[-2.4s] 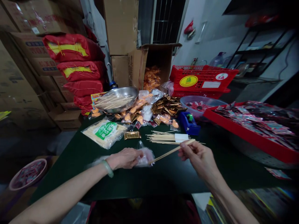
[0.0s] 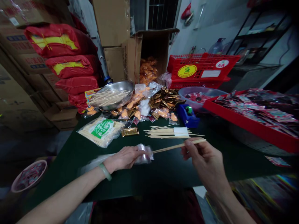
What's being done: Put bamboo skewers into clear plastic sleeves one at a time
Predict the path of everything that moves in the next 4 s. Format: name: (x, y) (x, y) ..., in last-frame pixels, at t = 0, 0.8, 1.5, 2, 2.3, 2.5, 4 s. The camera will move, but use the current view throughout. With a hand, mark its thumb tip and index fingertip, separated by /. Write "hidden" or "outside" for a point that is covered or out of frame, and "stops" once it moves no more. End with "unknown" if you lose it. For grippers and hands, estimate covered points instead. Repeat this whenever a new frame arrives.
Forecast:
small bunch of bamboo skewers: (179, 146) (171, 145) (172, 144) (174, 150) (174, 148) (163, 150) (174, 147)
left hand: (137, 159)/(147, 155) (143, 148)/(146, 148) (143, 151)/(143, 145) (134, 155)/(134, 161) (138, 157)/(140, 156) (139, 157)/(141, 155) (134, 156)/(132, 161)
right hand: (185, 141)/(185, 145) (177, 139)/(179, 143) (184, 140)/(184, 142) (181, 145)/(181, 147) (180, 143)/(180, 147) (170, 145)/(171, 148) (181, 144)/(180, 148)

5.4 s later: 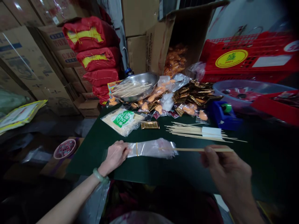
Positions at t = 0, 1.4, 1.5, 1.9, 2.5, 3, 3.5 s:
small bunch of bamboo skewers: (203, 150) (200, 154) (199, 154) (195, 149) (161, 146) (164, 143) (189, 135)
banded stack of clear plastic sleeves: (143, 149) (141, 150) (140, 150) (140, 150) (139, 152) (138, 152) (126, 162)
clear plastic sleeve: hidden hidden hidden hidden (149, 148) (155, 145) (186, 133)
left hand: (130, 149)/(126, 153) (154, 151)/(160, 150) unknown
right hand: (205, 147)/(204, 151) (209, 151)/(207, 155) (210, 152)/(208, 155) (205, 145)/(203, 149) (167, 142)/(165, 144) (175, 137)/(174, 143) (196, 125)/(200, 126)

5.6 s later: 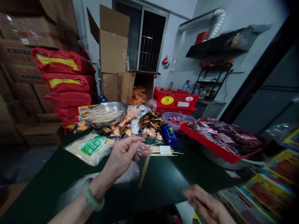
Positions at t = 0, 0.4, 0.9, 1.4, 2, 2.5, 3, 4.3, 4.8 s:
small bunch of bamboo skewers: (145, 168) (144, 177) (128, 172) (137, 176) (140, 191) (140, 184) (135, 187) hidden hidden
clear plastic sleeve: (141, 168) (139, 177) (124, 172) (130, 177) (134, 191) (135, 185) (130, 187) hidden hidden
left hand: (143, 143)/(146, 143) (147, 151)/(148, 150) (128, 149)/(128, 148) (136, 149)/(136, 149) (138, 155)/(138, 155) (132, 159)/(139, 163) (133, 155)/(132, 144) (114, 105)/(113, 100) (150, 146)/(150, 148)
right hand: (184, 181)/(181, 179) (148, 160)/(150, 162) unknown

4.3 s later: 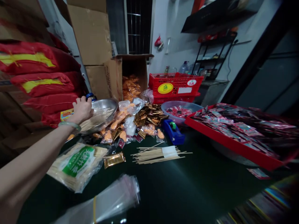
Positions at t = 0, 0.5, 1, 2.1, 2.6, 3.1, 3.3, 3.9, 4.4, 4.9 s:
banded stack of clear plastic sleeves: (99, 205) (99, 205) (99, 205) (101, 205) (102, 207) (102, 207) (102, 206) (94, 218) (102, 212) (97, 218)
small bunch of bamboo skewers: hidden (152, 149) (154, 142) (154, 185) (153, 181) (149, 185) (148, 185) (119, 194) (132, 189) (127, 158)
clear plastic sleeve: hidden hidden hidden hidden hidden hidden hidden (108, 206) (120, 200) (123, 161)
left hand: (94, 107)/(93, 100) (150, 150)/(149, 152) (154, 153)/(151, 155) (116, 215)/(118, 206) (111, 196)/(117, 193) unknown

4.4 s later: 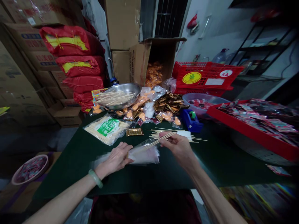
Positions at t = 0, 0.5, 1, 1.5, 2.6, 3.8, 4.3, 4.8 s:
small bunch of bamboo skewers: (153, 144) (154, 120) (141, 125) (140, 168) (147, 187) (158, 173) (163, 190) (165, 191)
clear plastic sleeve: (144, 148) (150, 122) (136, 131) (135, 168) (147, 190) (155, 174) (158, 189) (160, 191)
left hand: (132, 160)/(134, 150) (131, 160)/(131, 150) (146, 116)/(145, 118) (142, 123)/(145, 124) (168, 146)/(175, 146) (167, 140)/(165, 144) (165, 149)/(164, 147) (158, 150)/(164, 154)
right hand: (158, 140)/(159, 136) (172, 105)/(172, 101) (143, 104)/(139, 102) (142, 120)/(140, 121) (202, 169)/(194, 161) (218, 184)/(212, 181) (170, 155)/(169, 147) (169, 150)/(165, 152)

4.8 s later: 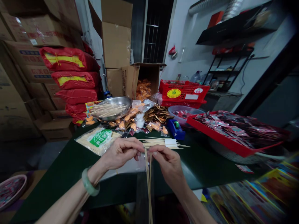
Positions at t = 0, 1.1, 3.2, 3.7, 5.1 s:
small bunch of bamboo skewers: (149, 185) (137, 171) hidden hidden hidden
clear plastic sleeve: (145, 185) (134, 171) hidden hidden hidden
small bunch of bamboo skewers: hidden hidden (161, 132) (165, 142) (167, 153)
left hand: (143, 151)/(148, 155) (134, 143)/(134, 143) (140, 120)/(141, 121) (168, 141)/(168, 145) (133, 163)/(136, 166)
right hand: (154, 153)/(150, 154) (146, 148)/(151, 145) (162, 131)/(163, 135) (163, 146)/(163, 149) (167, 150)/(167, 153)

